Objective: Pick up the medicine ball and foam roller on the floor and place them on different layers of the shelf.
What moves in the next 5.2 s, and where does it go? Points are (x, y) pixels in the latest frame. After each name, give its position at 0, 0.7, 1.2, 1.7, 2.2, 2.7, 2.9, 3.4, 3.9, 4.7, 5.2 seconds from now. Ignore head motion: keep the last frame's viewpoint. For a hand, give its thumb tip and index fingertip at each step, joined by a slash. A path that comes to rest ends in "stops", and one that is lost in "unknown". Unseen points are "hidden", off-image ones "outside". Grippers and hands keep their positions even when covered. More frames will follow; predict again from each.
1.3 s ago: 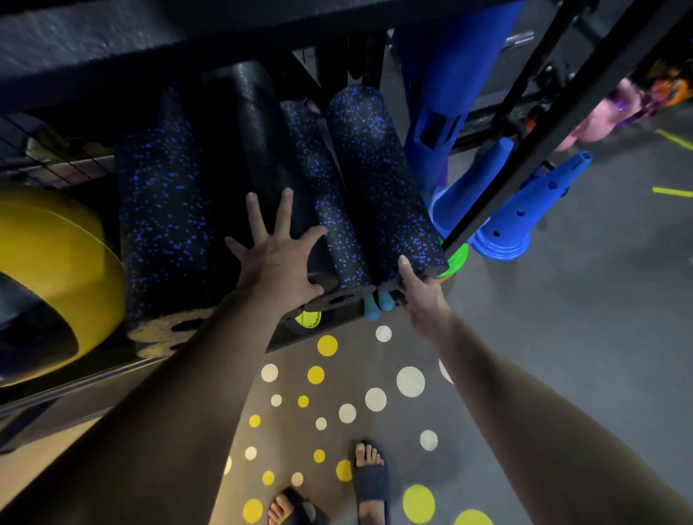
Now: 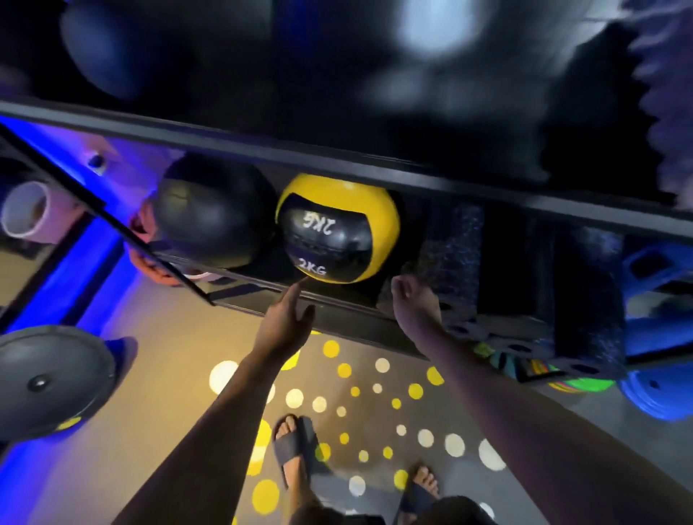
yellow and black 2KG medicine ball: (337, 227) (348, 226) (343, 235) (341, 242) (337, 237) stops
black 3KG medicine ball: (214, 211) (214, 211) (214, 211) (214, 211) (214, 211) (214, 211) (208, 206) (217, 185) (220, 179) (164, 223) (188, 219)
left hand: (312, 308)/(309, 278) (274, 240)/(267, 234) (273, 258)/(279, 258) (278, 266)/(283, 262) (309, 268)/(292, 222) (254, 238)/(254, 219) (170, 240)/(167, 230) (162, 203)/(155, 186) (154, 170)/(164, 181) (85, 205)/(93, 227) (120, 182)/(123, 182)
right hand: (396, 280)/(393, 284) (353, 256)/(367, 267) (366, 265)/(364, 277) (359, 278)/(359, 288) (321, 260)/(360, 232) (293, 259)/(310, 239) (226, 238)/(241, 219) (187, 187)/(228, 156) (206, 166)/(231, 151) (187, 175)/(214, 194) (221, 207)/(204, 208)

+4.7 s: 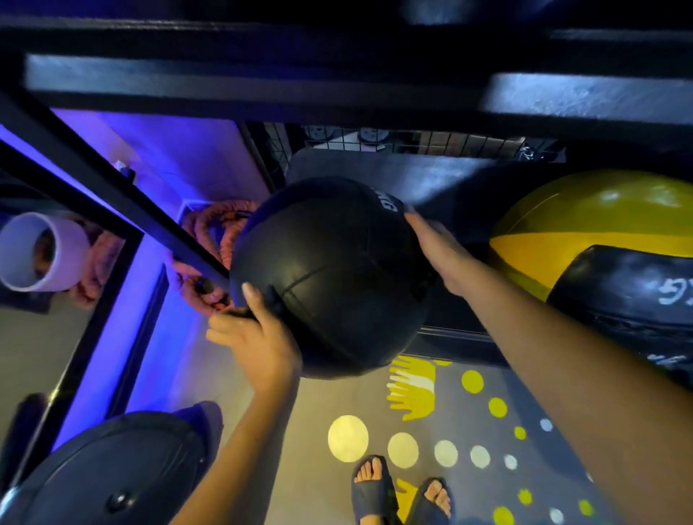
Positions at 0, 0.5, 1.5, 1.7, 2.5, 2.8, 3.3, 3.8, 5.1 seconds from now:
black 3KG medicine ball: (330, 277) (373, 266) (351, 228) (348, 231) (400, 211) (408, 209) (405, 221) stops
left hand: (250, 283)/(245, 311) (299, 226)/(281, 223) (334, 251)/(271, 233) (313, 268)/(262, 266) (320, 250)/(329, 256) (327, 240)/(329, 252) (342, 289)/(332, 294) (501, 463)/(479, 434) (337, 252)/(322, 256)
right hand: (407, 197)/(410, 219) (467, 246)/(435, 251) (448, 245)/(449, 242) (443, 259)/(448, 277) (491, 260)/(481, 271) (496, 257)/(487, 273) (515, 289)/(510, 299) outside (495, 299)/(505, 294)

